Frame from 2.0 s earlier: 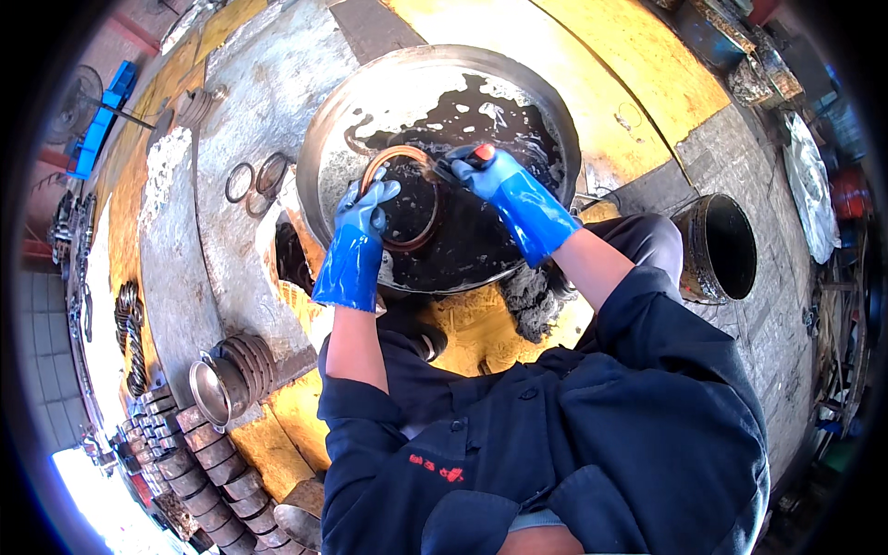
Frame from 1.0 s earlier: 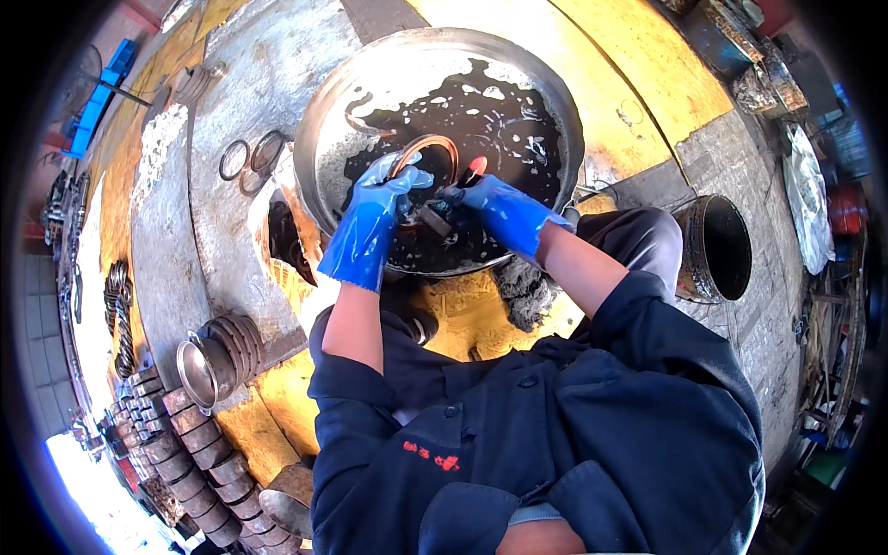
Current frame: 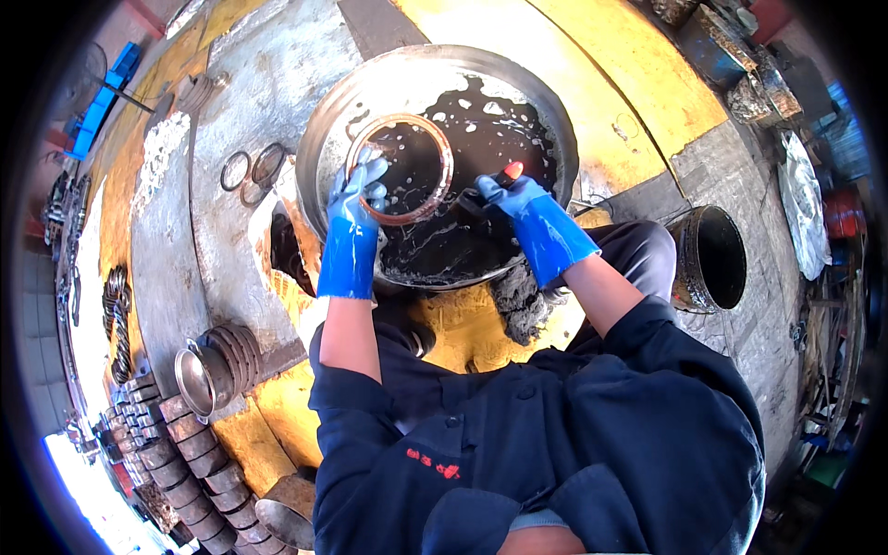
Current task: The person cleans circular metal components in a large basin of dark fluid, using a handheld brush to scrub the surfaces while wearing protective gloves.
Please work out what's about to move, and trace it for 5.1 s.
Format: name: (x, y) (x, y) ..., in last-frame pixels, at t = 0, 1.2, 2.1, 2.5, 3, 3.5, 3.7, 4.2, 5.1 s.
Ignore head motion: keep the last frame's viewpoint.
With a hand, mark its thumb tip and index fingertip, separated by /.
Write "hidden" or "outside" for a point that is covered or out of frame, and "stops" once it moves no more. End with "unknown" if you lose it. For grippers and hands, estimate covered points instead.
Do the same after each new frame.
brush with red-tipped handle: (488, 190) (436, 176) (453, 185) (456, 196) (454, 180) (478, 200) (470, 167) (462, 173) (456, 206)
copper-coloured metal ring: (398, 169) (406, 206) (406, 194) (426, 188) (416, 188) (396, 187) (400, 189) (390, 180) (403, 177)
left hand: (365, 167)/(370, 155) (409, 189)/(402, 181) (401, 182)/(400, 171) (418, 190)/(422, 171) (412, 191)/(415, 168) (385, 178)/(383, 168) (382, 178)/(381, 168) (372, 173)/(374, 160) (381, 169)/(381, 157)
right hand: (478, 184)/(480, 185) (437, 177)/(427, 164) (454, 193)/(447, 182) (445, 200)/(449, 196) (449, 180)/(445, 174) (474, 206)/(471, 201) (468, 172)/(462, 163) (463, 171)/(461, 166) (443, 208)/(440, 201)

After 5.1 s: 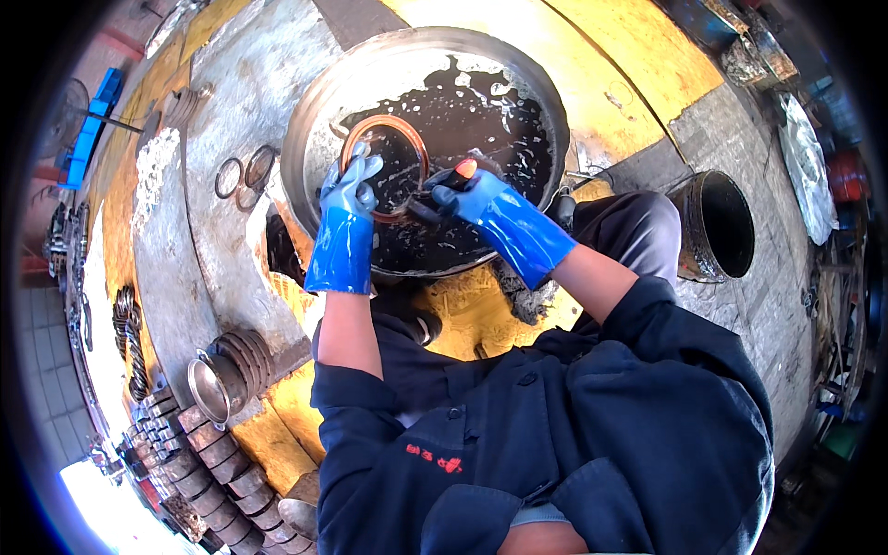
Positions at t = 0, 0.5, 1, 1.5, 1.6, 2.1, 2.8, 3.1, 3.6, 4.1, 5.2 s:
brush with red-tipped handle: (441, 191) (483, 155) (457, 155) (495, 173) (518, 174) (529, 174) (505, 190) (495, 196) (497, 198) (493, 188) (491, 191)
copper-coloured metal ring: (384, 168) (388, 186) (389, 170) (405, 146) (427, 130) (445, 95) (410, 131) (433, 156) (243, 107) (251, 163) (251, 163)
left hand: (360, 163)/(360, 151) (370, 166)/(374, 160) (372, 156)/(377, 147) (346, 142)/(361, 132) (363, 147)/(374, 130) (430, 170)/(431, 154) (421, 194)/(421, 177) (446, 210)/(447, 199) (320, 88)/(316, 89) (457, 218)/(460, 212) (440, 214)/(441, 203)
right hand: (428, 195)/(425, 188) (479, 159)/(477, 155) (459, 148)/(459, 148) (474, 181)/(472, 180) (495, 185)/(492, 180) (513, 178)/(509, 171) (499, 191)/(495, 179) (491, 197)/(488, 186) (495, 197)/(495, 181) (491, 188)/(491, 182) (478, 203)/(486, 191)

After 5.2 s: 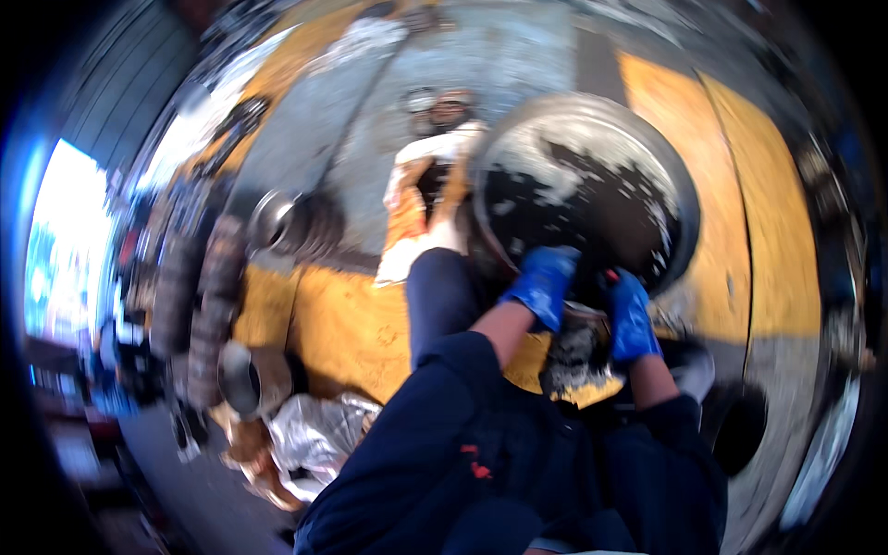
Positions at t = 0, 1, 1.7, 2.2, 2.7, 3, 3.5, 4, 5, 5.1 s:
brush with red-tipped handle: (608, 277) (582, 255) (577, 240) (597, 257) (579, 263) (595, 257) (576, 220) (604, 221) (582, 273) (596, 259)
copper-coloured metal ring: hidden hidden hidden hidden hidden (556, 193) (567, 224) (559, 237) (567, 210) (566, 206)
left hand: (564, 261)/(569, 255) (517, 136)/(506, 141) (510, 141)/(513, 143) (528, 207)/(525, 213) (532, 156)/(521, 157) (529, 177)/(532, 171) (543, 231)/(552, 218) (546, 239)/(546, 229) (551, 194)/(548, 200) (549, 187)/(545, 191)
right hand: (593, 278)/(604, 275) (587, 266)/(587, 265) (585, 265)/(584, 263) (595, 262)/(600, 262) (584, 269)/(586, 268) (585, 260)/(583, 259) (574, 222)/(568, 211) (603, 220)/(597, 220) (579, 281)/(574, 263) (591, 268)/(588, 253)

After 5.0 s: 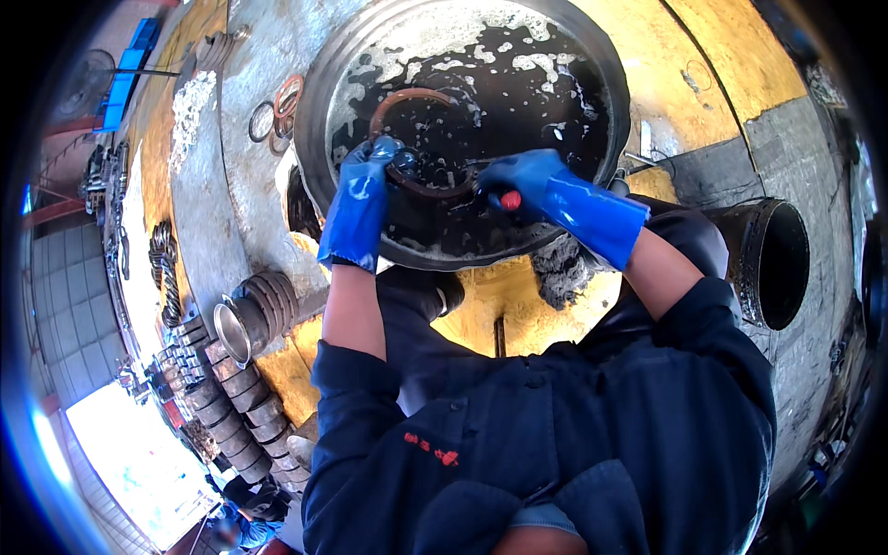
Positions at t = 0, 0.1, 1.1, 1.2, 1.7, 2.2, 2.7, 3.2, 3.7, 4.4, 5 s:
brush with red-tipped handle: (494, 194) (500, 166) (484, 102) (456, 108) (505, 148) (482, 146) (504, 119) (488, 129) (492, 171) (487, 149) (487, 177)
copper-coloured metal ring: (426, 143) (423, 140) (429, 158) (434, 162) (409, 146) (433, 156) (438, 152) (446, 151) (445, 149) (446, 153) (438, 137)
left hand: (393, 146)/(400, 149) (384, 142)/(390, 143) (394, 146)/(402, 156) (405, 147)/(413, 159) (381, 143)/(390, 148) (407, 138)/(412, 141) (410, 133)/(415, 140) (423, 135)/(425, 139) (424, 138)/(420, 137) (428, 143)/(429, 148) (414, 138)/(413, 131)
right hand: (496, 205)/(478, 190) (499, 182)/(487, 166) (485, 106)/(476, 103) (473, 112)/(462, 109) (511, 135)/(499, 137) (487, 149)/(470, 130) (481, 127)/(484, 120) (467, 145)/(465, 133) (483, 170)/(482, 170) (506, 146)/(467, 125) (481, 170)/(472, 171)

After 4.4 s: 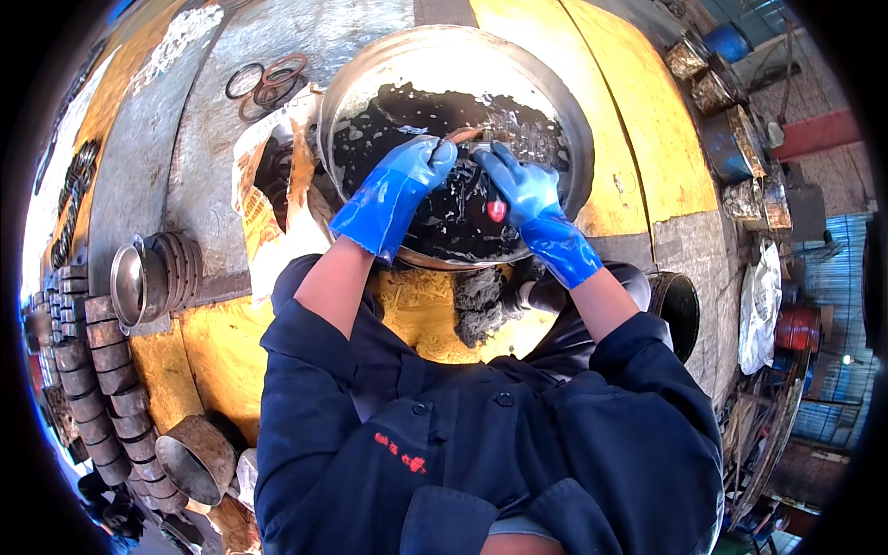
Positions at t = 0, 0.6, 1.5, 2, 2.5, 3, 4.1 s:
brush with red-tipped handle: (486, 178) (472, 201) (502, 189) (512, 172) (485, 174) (456, 192) (459, 192)
copper-coloured metal ring: (458, 166) (456, 153) (463, 173) (433, 160) (437, 149) (451, 158) (458, 155)
left hand: (452, 152)/(442, 158) (439, 144)/(436, 139) (448, 165)/(447, 118) (429, 139)/(429, 134) (441, 130)/(439, 131) (454, 139)/(450, 142) (457, 141)/(451, 143)
right hand: (501, 181)/(480, 154) (471, 194)/(459, 193) (489, 192)/(490, 177) (500, 177)/(496, 171) (469, 171)/(466, 168) (453, 194)/(449, 189) (459, 183)/(447, 180)

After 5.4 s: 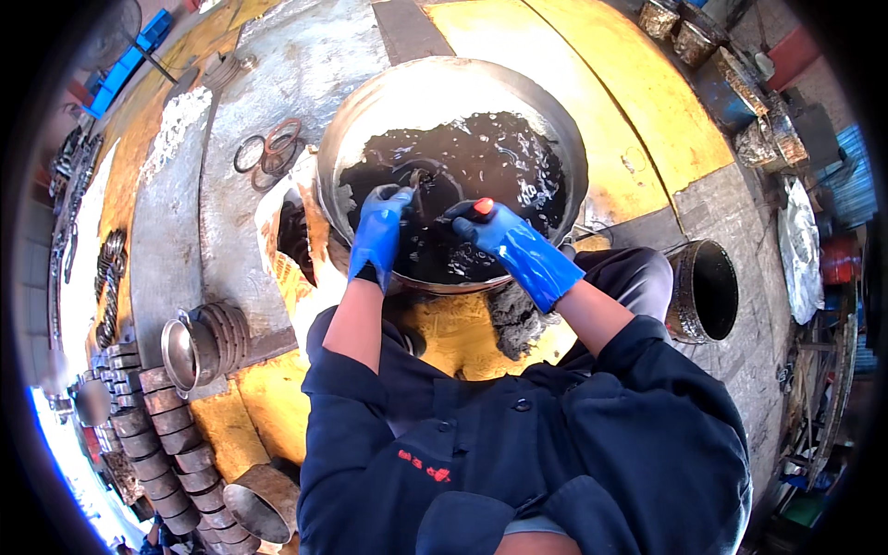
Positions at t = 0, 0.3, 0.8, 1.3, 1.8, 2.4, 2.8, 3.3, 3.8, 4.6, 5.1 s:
brush with red-tipped handle: (461, 214) (436, 217) (424, 186) (448, 175) (437, 163) (448, 146) (461, 219) (450, 187) (453, 216) (499, 186) (501, 191)
copper-coloured metal ring: (420, 194) (400, 205) (416, 209) (393, 206) (401, 205) (403, 196) (404, 190) (417, 196) (425, 185) (430, 181) (428, 201)
left hand: (412, 196)/(404, 190) (411, 209)/(406, 207) (397, 190)/(397, 181) (382, 193)/(383, 183) (379, 189)/(383, 183) (374, 185)/(378, 175) (379, 182)/(383, 171) (410, 187)/(412, 177) (410, 184)/(413, 174) (392, 188)/(373, 164) (421, 195)/(423, 187)
right hand: (453, 226)/(446, 219) (442, 229)/(434, 221) (420, 186)/(414, 170) (445, 167)/(439, 171) (436, 164)/(423, 157) (444, 158)/(437, 148) (457, 218)/(450, 222) (456, 193)/(449, 176) (447, 216)/(448, 222) (475, 198)/(476, 193) (491, 194)/(490, 193)

